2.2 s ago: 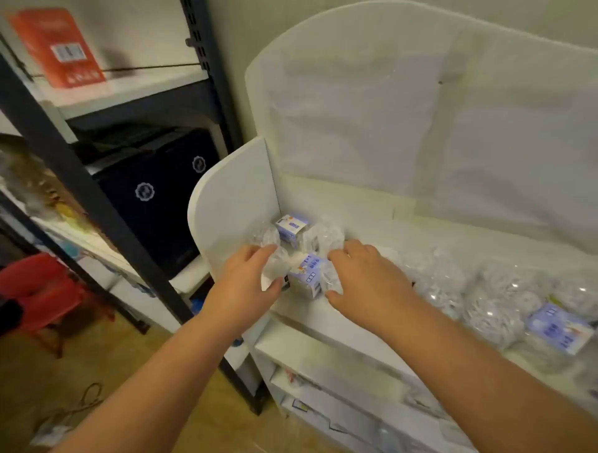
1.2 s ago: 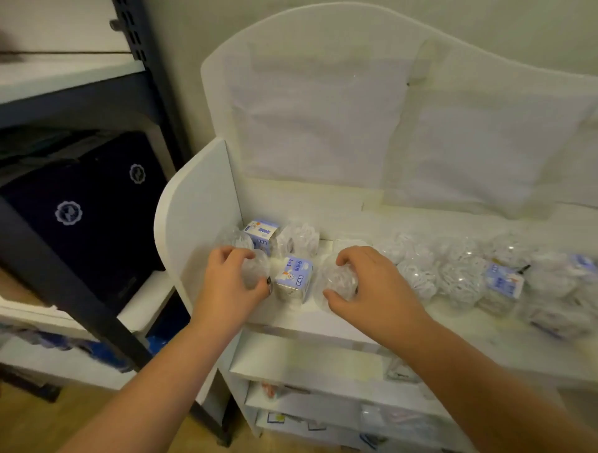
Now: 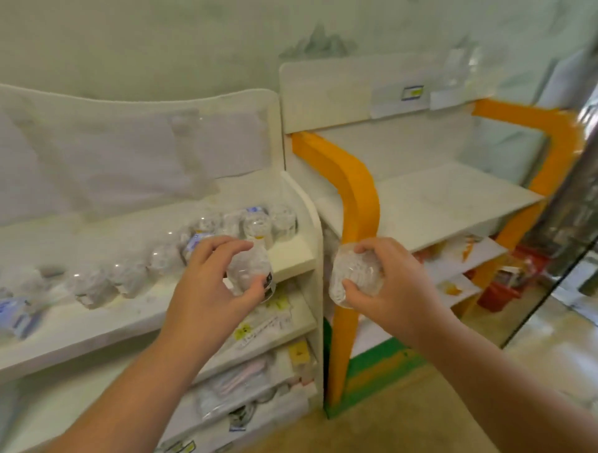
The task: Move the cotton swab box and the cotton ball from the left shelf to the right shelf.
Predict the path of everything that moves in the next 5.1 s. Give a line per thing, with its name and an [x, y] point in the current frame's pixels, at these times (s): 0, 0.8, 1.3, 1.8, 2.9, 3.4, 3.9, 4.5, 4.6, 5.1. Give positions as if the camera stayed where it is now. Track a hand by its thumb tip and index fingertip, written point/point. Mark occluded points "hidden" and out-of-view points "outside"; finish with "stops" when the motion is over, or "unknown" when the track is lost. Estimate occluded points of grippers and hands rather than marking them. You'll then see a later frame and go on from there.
clear cotton swab tub with black label: [250, 271] [441, 191] [414, 182] [367, 183] [345, 187] stops
small clear cotton swab tub: [356, 276] [493, 222] [443, 188] [390, 183] [374, 180] stops
left hand: [261, 278]/[256, 245] [456, 192]/[452, 168] [430, 182]/[421, 166] [379, 182]/[369, 170] [376, 188]/[359, 171] [388, 183]/[371, 166] [399, 143]/[383, 121] [248, 268]/[202, 246] [201, 288]/[151, 267] outside
right hand: [343, 286]/[352, 248] [488, 221]/[495, 198] [443, 191]/[444, 174] [395, 183]/[390, 172] [393, 179]/[388, 162] [398, 173]/[394, 157] [411, 143]/[400, 125] [327, 184]/[307, 166] [306, 201]/[284, 182] [114, 289]/[98, 268]

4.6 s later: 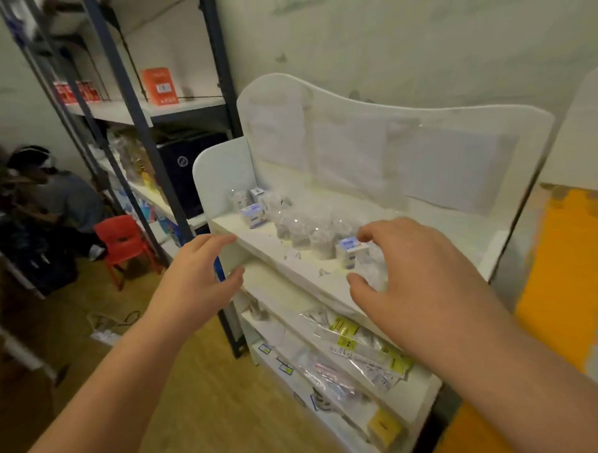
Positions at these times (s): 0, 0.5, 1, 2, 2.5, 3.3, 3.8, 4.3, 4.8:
clear domed cotton swab tub: [240, 200] [240, 200] [240, 200] [241, 200] [244, 191] [341, 342] outside hidden outside
blue-labelled cotton swab box: [253, 215] [253, 215] [253, 215] [242, 210] [247, 208] outside hidden hidden hidden
left hand: [246, 266]/[236, 231] [192, 210]/[190, 188] [211, 197]/[211, 179] [235, 204]/[240, 188] [236, 194]/[240, 174] [328, 378]/[359, 316] outside unknown
right hand: [349, 271]/[348, 234] [247, 231]/[254, 214] [238, 198]/[241, 187] [229, 211]/[244, 201] [230, 208]/[253, 195] outside unknown

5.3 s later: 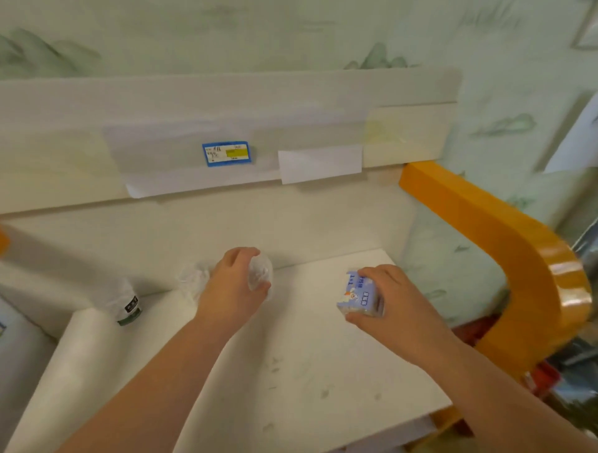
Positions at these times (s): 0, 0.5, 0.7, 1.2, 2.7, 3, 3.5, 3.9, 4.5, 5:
blue-labelled cotton swab box: [360, 294] [338, 273] [330, 273] [333, 268] stops
left hand: [267, 283]/[258, 252] [265, 282]/[250, 248] [263, 286]/[248, 249] [226, 284]/[209, 241] unknown
right hand: [348, 317]/[356, 275] [343, 280]/[332, 257] [331, 279]/[320, 249] [302, 267]/[303, 238] unknown

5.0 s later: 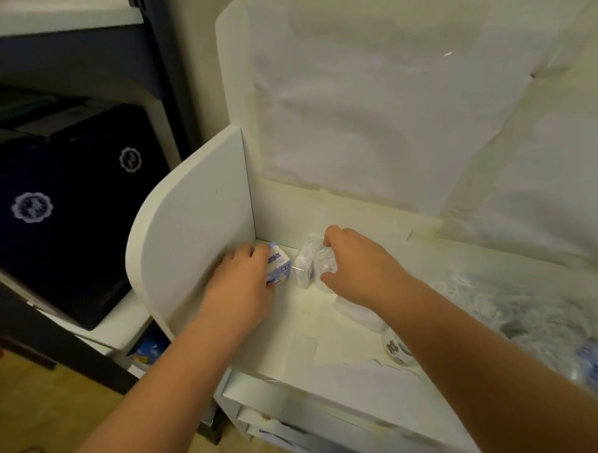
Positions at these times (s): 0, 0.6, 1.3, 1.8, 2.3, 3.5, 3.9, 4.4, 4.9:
blue-labelled cotton swab box: [276, 263] [352, 265] hidden hidden hidden outside outside outside outside
clear cotton swab tub with black label: [325, 265] [485, 260] hidden hidden hidden outside outside outside outside
left hand: [272, 277]/[268, 250] [357, 282]/[349, 233] unknown
right hand: [327, 268]/[327, 246] [480, 287]/[508, 232] unknown

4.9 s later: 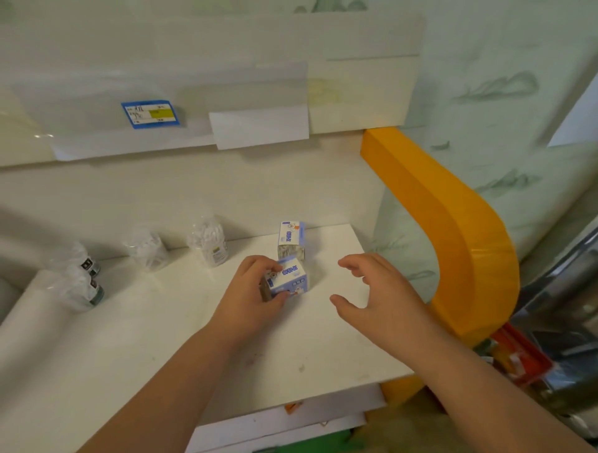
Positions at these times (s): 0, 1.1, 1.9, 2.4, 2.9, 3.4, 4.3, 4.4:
blue-labelled cotton swab box: [286, 277] [293, 248] [288, 252] stops
left hand: [285, 295]/[280, 273] [290, 261]/[286, 242] [160, 278]/[146, 236] outside unknown
right hand: [332, 295]/[338, 260] [339, 295]/[343, 263] [262, 286]/[266, 250] outside unknown

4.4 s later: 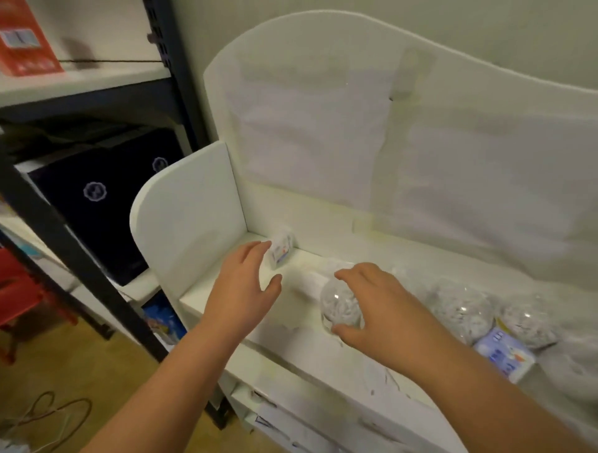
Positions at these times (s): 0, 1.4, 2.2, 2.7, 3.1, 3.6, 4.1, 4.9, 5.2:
flat clear plastic box with cartoon label: [280, 249] [337, 258] hidden hidden hidden hidden hidden hidden hidden
round clear cotton swab jar: [341, 304] [454, 293] hidden hidden hidden outside outside outside outside
left hand: [278, 276]/[268, 241] [330, 262]/[333, 238] unknown
right hand: [329, 322]/[332, 270] [441, 312]/[501, 237] unknown

